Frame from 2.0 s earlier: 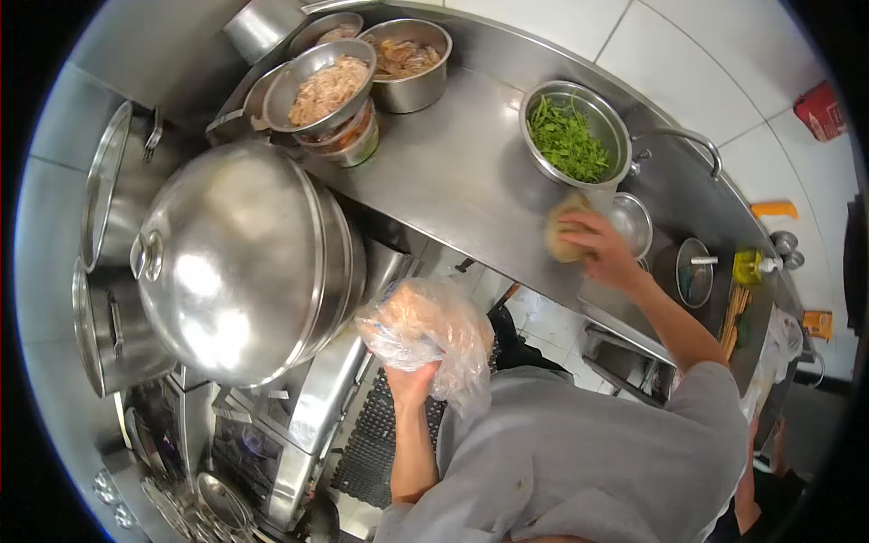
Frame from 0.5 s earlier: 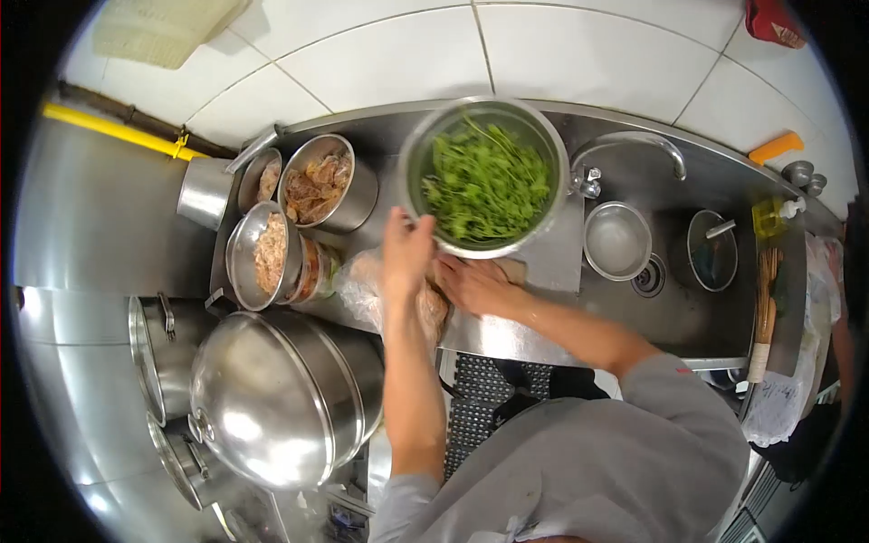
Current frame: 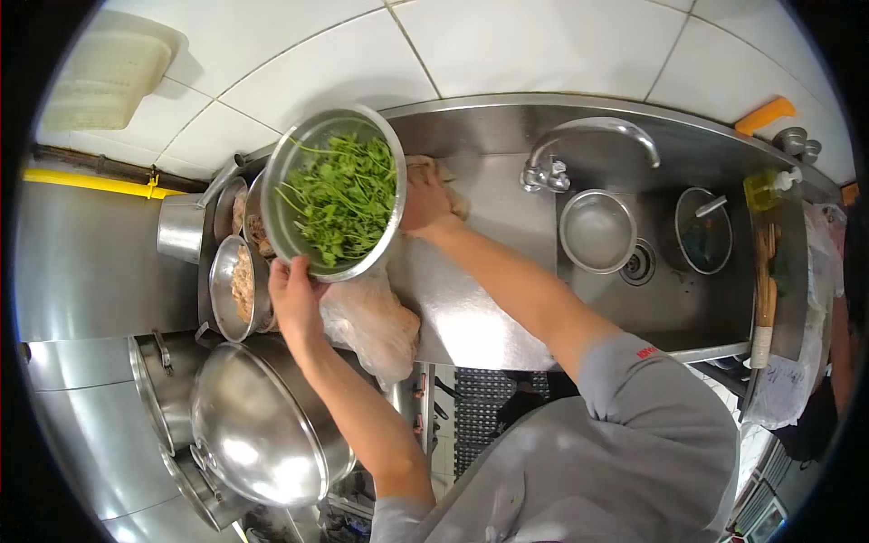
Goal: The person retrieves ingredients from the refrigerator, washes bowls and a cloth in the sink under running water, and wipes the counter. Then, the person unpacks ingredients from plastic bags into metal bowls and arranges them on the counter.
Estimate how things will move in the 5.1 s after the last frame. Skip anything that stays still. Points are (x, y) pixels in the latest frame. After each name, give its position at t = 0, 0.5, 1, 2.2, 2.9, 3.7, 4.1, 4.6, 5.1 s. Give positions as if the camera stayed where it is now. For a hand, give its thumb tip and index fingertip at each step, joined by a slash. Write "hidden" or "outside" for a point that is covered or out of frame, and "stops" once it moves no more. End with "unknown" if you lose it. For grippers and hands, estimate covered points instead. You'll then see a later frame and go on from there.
beige cleaning cloth: (445, 194) (549, 231) (508, 202) (613, 259) (639, 230) (633, 235) (676, 203) (669, 215) (674, 190)
clear plastic bag of meat: (372, 320) (372, 320) (363, 313) (363, 229) stops
steel bowl of green herbs: (334, 193) (397, 199) (397, 203) (438, 194) stops
curved chrome faucet: (587, 126) (587, 126) (587, 126) (578, 127) (605, 132) stops
left hand: (302, 254)/(304, 250) (370, 247)/(372, 246) (401, 316)/(337, 295) (477, 250)/(476, 234) (636, 197)/(623, 174) (679, 168)/(661, 159) (660, 201)/(631, 191) (670, 184)/(639, 179) (676, 158)/(673, 149)
right hand: (396, 210)/(393, 179) (527, 269)/(535, 233) (470, 233)/(469, 202) (596, 241)/(577, 214) (654, 202)/(645, 179) (625, 194)/(620, 184) (704, 163)/(693, 145) (695, 204)/(684, 191) (664, 228)/(666, 190)

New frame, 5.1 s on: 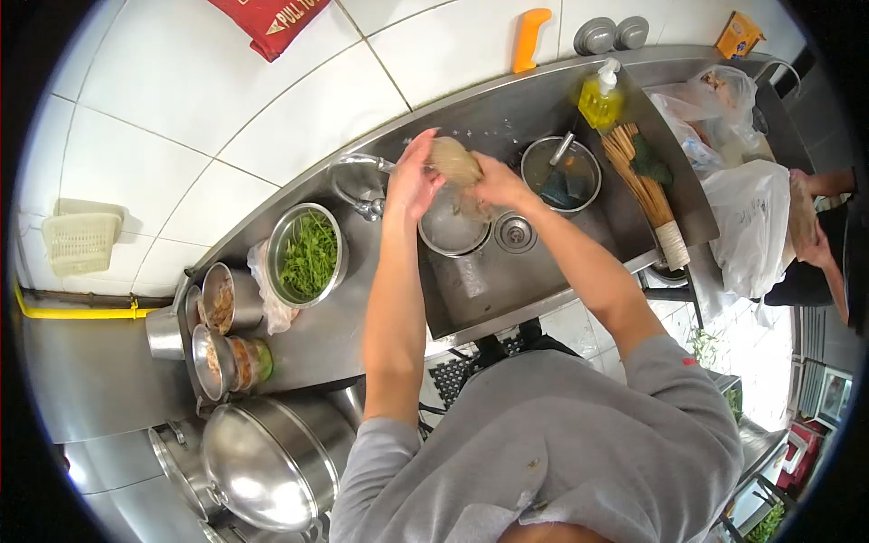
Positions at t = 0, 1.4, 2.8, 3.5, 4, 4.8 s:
beige cleaning cloth: (456, 163) (469, 200) (505, 156) (470, 236) (464, 214) (464, 214)
metal whisk: (559, 152) (559, 152) (559, 152) (559, 152) (561, 164) (509, 163)
green and blue scouring pads: (558, 187) (558, 187) (558, 187) (558, 187) (559, 178) (561, 164)
left hand: (427, 142)/(436, 134) (462, 175)/(467, 179) (463, 161)/(488, 164) (466, 212)/(470, 210) (551, 173)/(544, 160) (546, 166)/(545, 157)
right hand: (466, 197)/(463, 165) (481, 169)/(478, 171) (506, 160)/(503, 141) (528, 181)/(530, 173) (553, 211)/(555, 200) (556, 183)/(561, 164)

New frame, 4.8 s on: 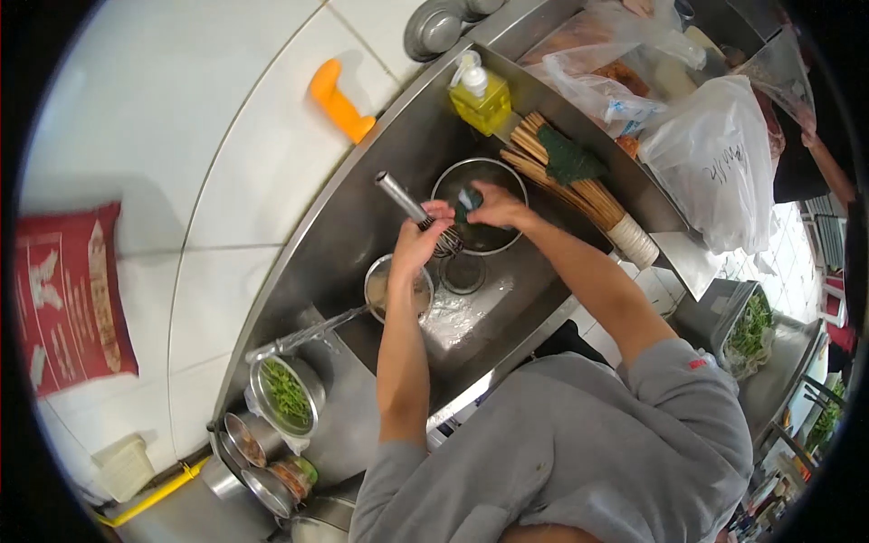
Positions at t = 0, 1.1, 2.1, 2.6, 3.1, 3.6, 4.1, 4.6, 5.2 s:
deep steel pot: (479, 206) (479, 206) (479, 206) (479, 206) (479, 206) (482, 230) (471, 289) (460, 230) (458, 248)
metal whisk: (418, 213) (408, 318) (416, 339) (422, 327) (391, 337) (398, 384) (384, 415) (392, 382) (404, 365)
green and blue scouring pads: (467, 204) (419, 310) (451, 352) (465, 356) (423, 351) (422, 399) (404, 414) (419, 391) (422, 371)
left hand: (449, 221)/(446, 206) (451, 319)/(426, 291) (446, 344)/(424, 308) (452, 329)/(441, 297) (426, 337)/(405, 310) (439, 371)/(405, 337) (427, 414)/(381, 380) (443, 389)/(399, 351) (437, 373)/(402, 353)
right hand: (472, 221)/(472, 189) (485, 241)/(488, 237) (526, 262)/(516, 251) (728, 370)/(727, 365) (490, 281)/(481, 258) (490, 280)/(490, 274) (499, 252)/(495, 255) (461, 271)/(459, 266) (339, 329)/(350, 331)

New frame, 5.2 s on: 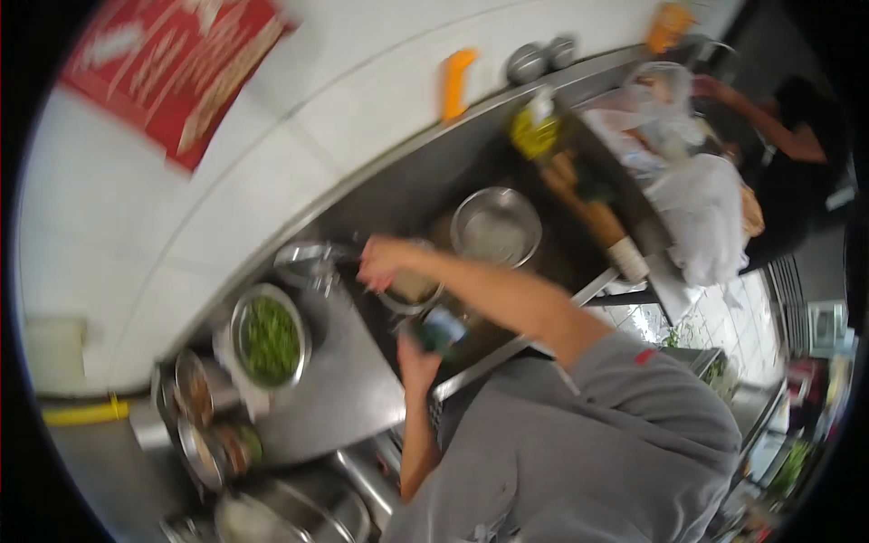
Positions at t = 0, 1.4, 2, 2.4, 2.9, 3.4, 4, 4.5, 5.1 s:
deep steel pot: (496, 229) (478, 241) (394, 311) (408, 278) (420, 314) (412, 270) (420, 269) (488, 222) (505, 221)
metal whisk: (414, 330) (449, 338) (449, 338) (449, 338) (449, 338) (449, 338) (449, 338) (449, 338) (447, 318)
green and blue scouring pads: (440, 330) (454, 341) (454, 341) (454, 341) (454, 341) (454, 341) (454, 341) (454, 341) (464, 315)
left hand: (446, 343)/(417, 316) (396, 239)/(399, 232) (358, 274)/(356, 264) (366, 297)/(357, 296) (428, 320)/(434, 307) (394, 309)/(387, 303) (403, 242)/(400, 232) (403, 248)/(411, 240) (458, 331)/(448, 305)
right hand: (362, 278)/(371, 284) (497, 283)/(491, 278) (457, 308)/(448, 309) (443, 240)/(436, 235) (429, 371)/(428, 367) (356, 272)/(360, 272) (458, 267)/(461, 267) (495, 250)/(494, 249) (489, 274)/(490, 273)

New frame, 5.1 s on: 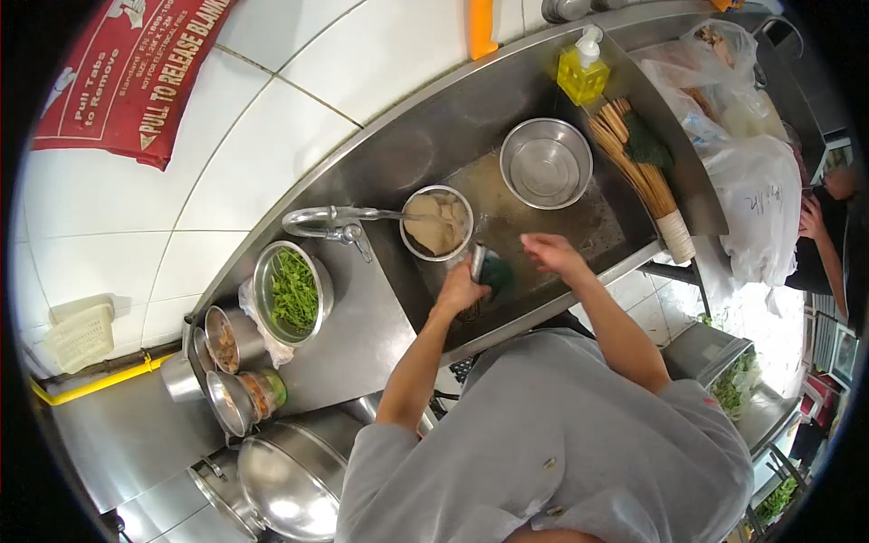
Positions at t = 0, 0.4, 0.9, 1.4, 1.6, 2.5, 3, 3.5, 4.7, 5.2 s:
beige cleaning cloth: (436, 223) (436, 223) (436, 223) (436, 223) (436, 223) (431, 222) (417, 231) (450, 253) (431, 224) (417, 237)
metal whisk: (475, 274) (399, 205) (422, 219) (537, 141) (541, 163) (534, 165) stops
green and blue scouring pads: (493, 273) (408, 188) (436, 204) (559, 132) (555, 147) (555, 187) stops
left hand: (485, 290)/(477, 260) (418, 196)/(401, 191) (437, 213)/(425, 217) (561, 121)/(550, 114) (554, 130)/(541, 119) (404, 206)/(406, 194) (385, 221)/(417, 206) (467, 256)/(456, 248) (416, 228)/(407, 203) (386, 243)/(412, 227)
right hand: (522, 233)/(525, 230) (420, 182)/(408, 182) (445, 196)/(440, 211) (578, 138)/(572, 124) (570, 135)/(571, 129) (432, 238)/(423, 200) (428, 248)/(414, 232) (464, 236)/(451, 232) (442, 209)/(443, 201) (408, 251)/(392, 237)

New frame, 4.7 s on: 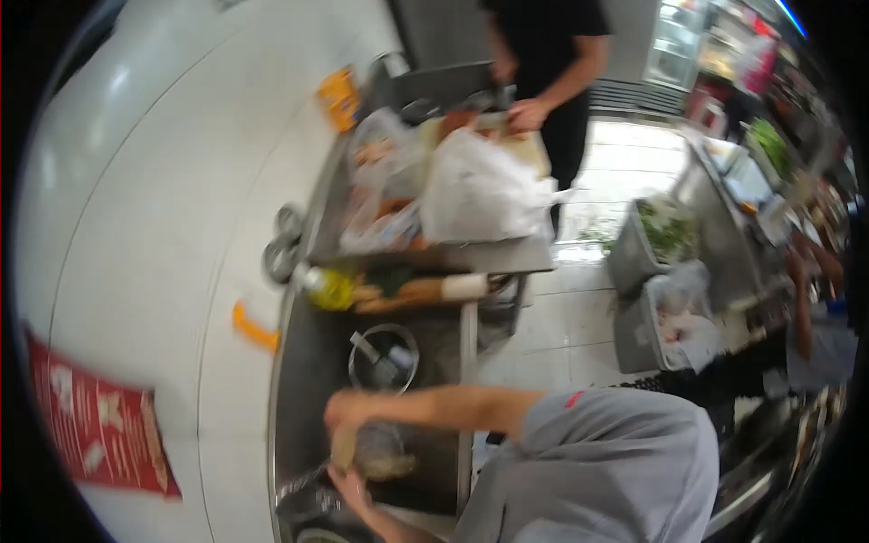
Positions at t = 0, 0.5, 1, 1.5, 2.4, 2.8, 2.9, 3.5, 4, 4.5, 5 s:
beige cleaning cloth: (358, 451) (352, 472) (373, 471) (372, 460) (408, 421) (426, 442) (434, 481) outside outside outside outside
curved chrome faucet: (299, 489) (299, 489) (281, 491) stops
left hand: (351, 460)/(335, 453) (345, 483)/(347, 462) (353, 459)/(345, 460) (363, 456)/(368, 464) (386, 439)/(393, 433) (392, 515)/(400, 496) (390, 505)/(400, 482) outside outside outside outside
right hand: (343, 437)/(341, 432) (355, 474)/(341, 476) (292, 504)/(307, 508) (366, 443)/(359, 450) (396, 405)/(391, 413) (405, 424)/(396, 430) (400, 450)/(396, 458) outside outside outside outside

